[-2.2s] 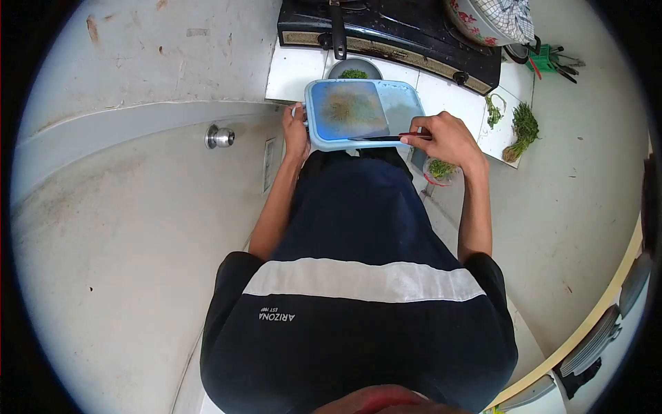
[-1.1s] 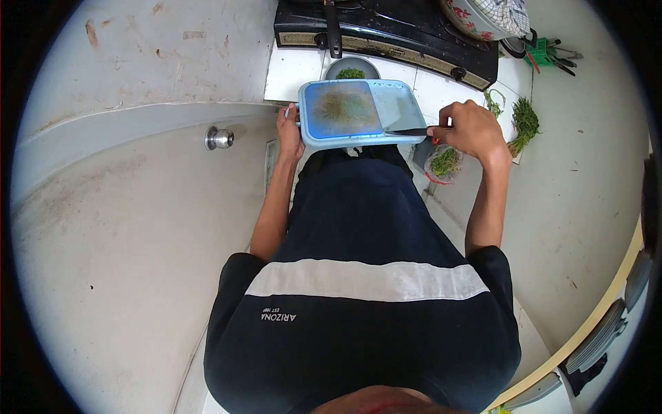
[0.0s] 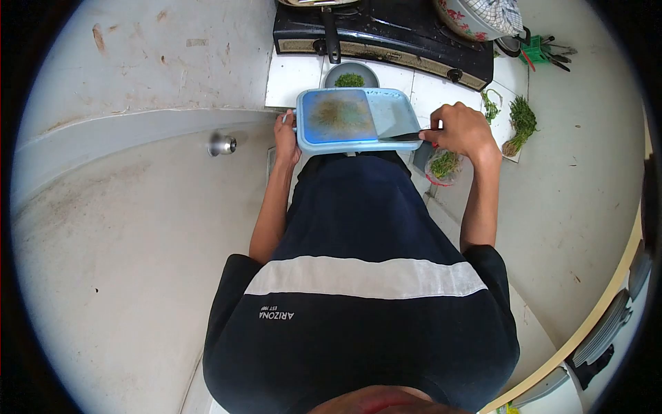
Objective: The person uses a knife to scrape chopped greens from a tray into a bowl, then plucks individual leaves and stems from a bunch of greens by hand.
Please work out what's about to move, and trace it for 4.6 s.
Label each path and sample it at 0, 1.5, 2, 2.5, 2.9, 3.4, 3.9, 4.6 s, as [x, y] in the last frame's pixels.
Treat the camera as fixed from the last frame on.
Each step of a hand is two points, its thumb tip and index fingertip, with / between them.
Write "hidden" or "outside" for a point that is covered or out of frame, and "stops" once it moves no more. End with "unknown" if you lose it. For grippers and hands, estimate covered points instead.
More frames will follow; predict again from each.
blue plastic cutting board tray: [358, 119] [366, 128] [371, 130] [371, 132] [368, 129] [369, 129] [375, 128] [386, 137]
red-handled knife: [420, 136] [388, 97] [379, 96] [384, 98] [372, 89] [357, 92] [387, 93] [395, 97]
left hand: [290, 110]/[296, 111] [298, 113]/[302, 113] [305, 113]/[313, 114] [307, 111]/[311, 112] [305, 111]/[303, 112] [304, 111]/[306, 111] [310, 104]/[318, 105] [328, 105]/[333, 108]
right hand: [425, 136]/[441, 134] [388, 96]/[398, 95] [378, 99]/[387, 99] [383, 102]/[392, 102] [374, 92]/[384, 95] [358, 96]/[369, 95] [388, 97]/[400, 98] [395, 100]/[408, 103]

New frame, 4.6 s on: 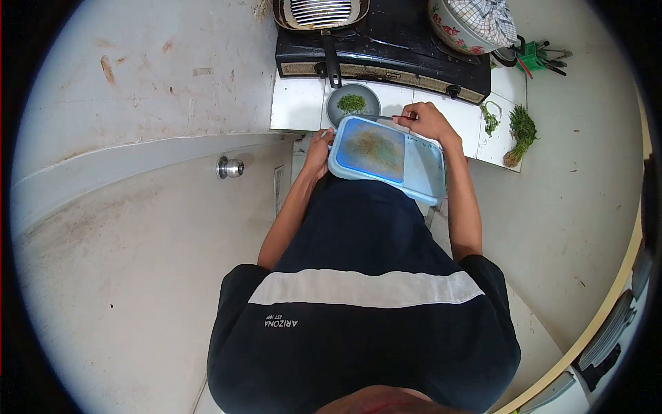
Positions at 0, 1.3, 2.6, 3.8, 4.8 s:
blue plastic cutting board tray: [388, 157] [346, 144] [338, 151] stops
red-handled knife: [395, 118] [396, 115] [399, 119] [405, 108] [402, 117]
left hand: [331, 128]/[337, 130] [278, 144]/[291, 143] [271, 152]/[283, 151] [271, 151]/[283, 149] [276, 152]/[290, 150]
right hand: [396, 121]/[409, 123] [399, 122]/[410, 117] [403, 124]/[416, 118] [407, 115]/[420, 108] [405, 122]/[417, 119]

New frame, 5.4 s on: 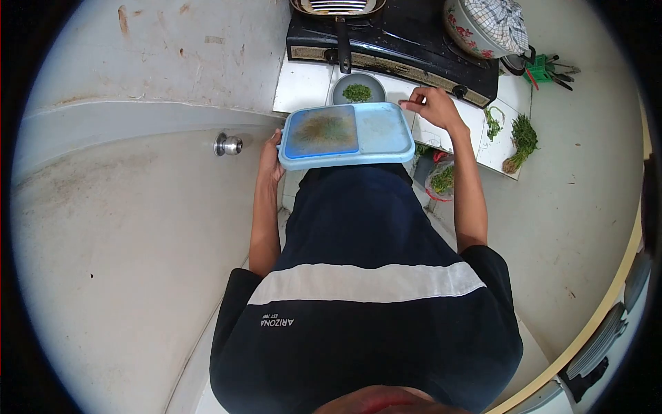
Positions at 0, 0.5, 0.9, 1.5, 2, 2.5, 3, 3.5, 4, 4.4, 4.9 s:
blue plastic cutting board tray: [346, 134] [360, 132] [418, 142] [444, 145] [440, 121] [447, 121] stops
red-handled knife: [401, 101] [423, 93] [479, 135] [494, 158] [488, 127] [488, 141] [445, 110] [444, 101] stops
left hand: [278, 130]/[292, 131] [290, 129]/[301, 128] [364, 111]/[368, 112] [417, 118]/[412, 119] [422, 115]/[409, 99] [422, 124]/[415, 103] [421, 116]/[427, 96] [421, 120]/[428, 100] [440, 133]/[448, 120] [466, 135]/[471, 125] [468, 138]/[470, 129]
right hand: [403, 107]/[416, 106] [423, 100]/[431, 109] [474, 143]/[471, 145] [484, 162]/[489, 161] [478, 133]/[485, 133] [490, 147]/[491, 147] [453, 121]/[453, 114] [457, 127]/[466, 116] [474, 174]/[479, 171] [500, 144]/[501, 140] [497, 142]/[498, 139]

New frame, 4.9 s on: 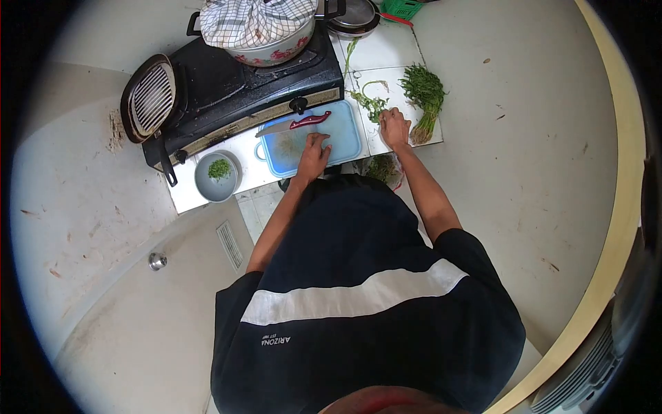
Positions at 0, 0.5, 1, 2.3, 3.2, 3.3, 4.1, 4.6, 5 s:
small bunch of leafy herb sprigs: [373, 105] [372, 129] [339, 139] [347, 149] [322, 144] [322, 145] [333, 141] [318, 144] [315, 150]
left hand: [330, 148]/[329, 137] [369, 147]/[366, 130] [336, 151]/[329, 137] [347, 136]/[355, 137] [322, 156]/[324, 159] [323, 154]/[326, 155] [332, 145]/[336, 142] [312, 156]/[315, 152] [303, 168]/[305, 164]
right hand: [383, 121]/[383, 117] [383, 129]/[382, 128] [367, 100]/[368, 98] [358, 151]/[357, 144] [360, 104]/[360, 103] [365, 101]/[364, 100] [347, 151]/[350, 149] [349, 76]/[354, 77] [350, 72]/[356, 72]

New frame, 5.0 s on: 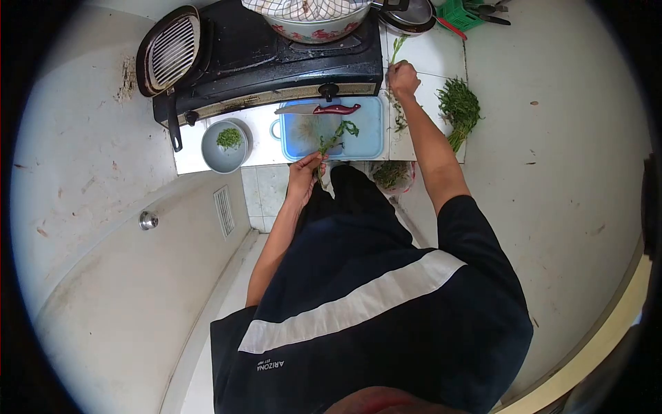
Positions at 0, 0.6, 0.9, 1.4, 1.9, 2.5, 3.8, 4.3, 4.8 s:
small bunch of leafy herb sprigs: [335, 140] [337, 137] [339, 136] [349, 135] [337, 133] [325, 112] [317, 117] stops
long green herb stalk: [396, 50] [398, 49] [400, 69] [354, 130] [340, 132] [324, 114] [315, 118] stops
left hand: [318, 156]/[322, 152] [327, 151]/[330, 147] [330, 146]/[332, 142] [348, 138]/[348, 130] [328, 140]/[338, 136] [299, 116]/[304, 110] [326, 145]/[330, 139] [359, 152]/[362, 147] [361, 160]/[365, 158]
right hand: [390, 66]/[396, 67] [394, 68]/[396, 69] [400, 88]/[399, 87] [350, 154]/[349, 153] [351, 149]/[338, 149] [353, 123]/[349, 118] [398, 139]/[399, 139] [409, 107]/[409, 102] [393, 83]/[391, 74]

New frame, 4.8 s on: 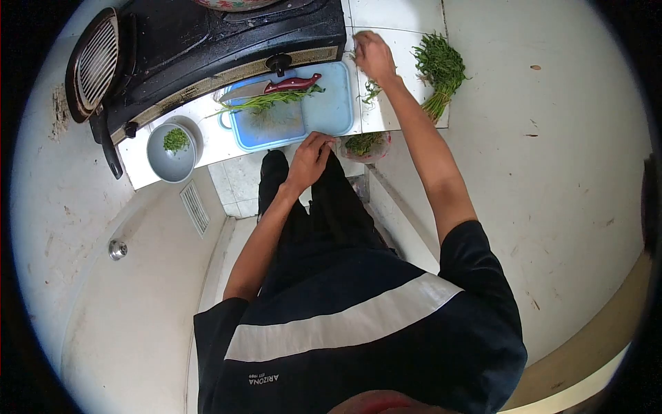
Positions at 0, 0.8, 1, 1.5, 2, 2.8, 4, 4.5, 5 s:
loose herb leaf scraps: [369, 89] [367, 87] [371, 86] [369, 93] [365, 101] [368, 103] [375, 110] [376, 112] [373, 117]
left hand: [330, 145]/[334, 141] [332, 141]/[337, 137] [334, 140]/[338, 137] [352, 141]/[355, 138] [358, 148]/[362, 138] [374, 144]/[369, 123] [362, 111]/[366, 95] [364, 110]/[370, 103] [367, 109]/[373, 103]
right hand: [360, 46]/[356, 37] [364, 81]/[355, 71] [387, 90]/[380, 77] [372, 95]/[365, 83] [370, 78]/[356, 64] [379, 97]/[371, 83] [394, 99]/[390, 83] [370, 123]/[380, 103] [372, 122]/[377, 110]

